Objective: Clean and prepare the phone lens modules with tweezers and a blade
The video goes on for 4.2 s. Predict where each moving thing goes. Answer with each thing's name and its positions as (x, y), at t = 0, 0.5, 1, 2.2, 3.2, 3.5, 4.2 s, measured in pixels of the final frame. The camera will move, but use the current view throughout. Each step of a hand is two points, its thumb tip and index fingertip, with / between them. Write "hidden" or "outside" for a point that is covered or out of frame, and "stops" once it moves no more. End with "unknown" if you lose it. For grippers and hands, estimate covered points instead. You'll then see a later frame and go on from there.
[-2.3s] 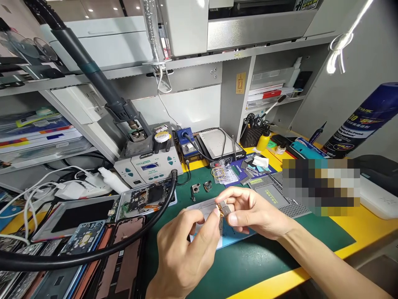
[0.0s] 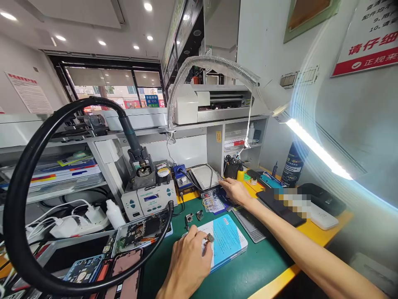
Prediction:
dual-lens phone camera module: (209, 238) (207, 236) hidden (198, 222) (202, 220) stops
metal scalpel blade tool: hidden (226, 230) (231, 259) (222, 199) (223, 230) (224, 227) (222, 226)
left hand: (205, 243)/(210, 243) (203, 222)/(212, 222) (210, 227)/(214, 239) (194, 220)/(197, 230) (202, 222)/(205, 233) stops
right hand: (220, 187)/(219, 180) (243, 259)/(241, 247) (226, 282)/(221, 265) (221, 194)/(223, 203) (207, 223)/(207, 214) (207, 221)/(208, 211) (208, 223)/(209, 211)

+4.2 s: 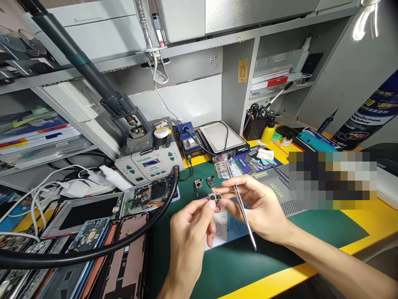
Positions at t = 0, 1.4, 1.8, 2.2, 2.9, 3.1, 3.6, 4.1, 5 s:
dual-lens phone camera module: (215, 197) (219, 197) (215, 197) (205, 199) (206, 200) (206, 200) (207, 200) stops
metal scalpel blade tool: (244, 213) (244, 195) (242, 198) (255, 170) (258, 179) (256, 179) (256, 179) (254, 178) (248, 177)
left hand: (214, 200)/(218, 210) (221, 203)/(229, 218) (214, 202)/(219, 213) (203, 202)/(208, 214) (205, 203)/(206, 214) (206, 203)/(207, 214) (206, 202)/(210, 211) (210, 201)/(207, 204) (209, 201)/(208, 207)
right hand: (222, 204)/(223, 188) (221, 199)/(218, 201) (220, 197)/(212, 193) (251, 165)/(238, 175) (246, 176)/(244, 190) (245, 175)/(242, 186) (245, 177)/(242, 188) (245, 174)/(242, 187) (242, 173)/(238, 183)

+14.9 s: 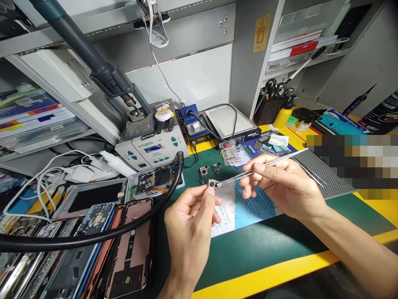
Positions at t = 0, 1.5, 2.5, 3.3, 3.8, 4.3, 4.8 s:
metal scalpel blade tool: (262, 167) (273, 169) (258, 165) (256, 166) (256, 166) (261, 167) (261, 167)
right hand: (253, 164)/(249, 174) (257, 173)/(249, 177) (251, 161)/(243, 169) (253, 161)/(245, 169) (253, 162)/(246, 169) (257, 166)/(245, 170) (254, 165)/(244, 171)

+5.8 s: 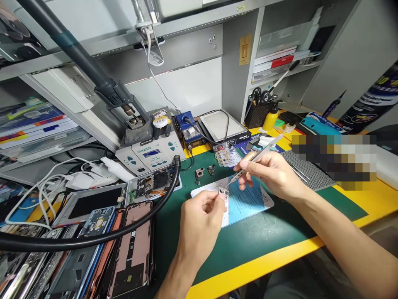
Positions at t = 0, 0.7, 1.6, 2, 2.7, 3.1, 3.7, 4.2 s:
dual-lens phone camera module: (224, 193) (226, 200) (223, 196) stops
metal scalpel blade tool: (252, 162) (247, 166) (242, 169) (244, 168) (243, 170) stops
left hand: (224, 194)/(226, 205) (220, 206)/(220, 202) (217, 199)/(221, 202) stops
right hand: (238, 163)/(245, 182) (231, 175)/(242, 189) (235, 167)/(238, 175) (239, 172)/(239, 177) (243, 164)/(244, 168) stops

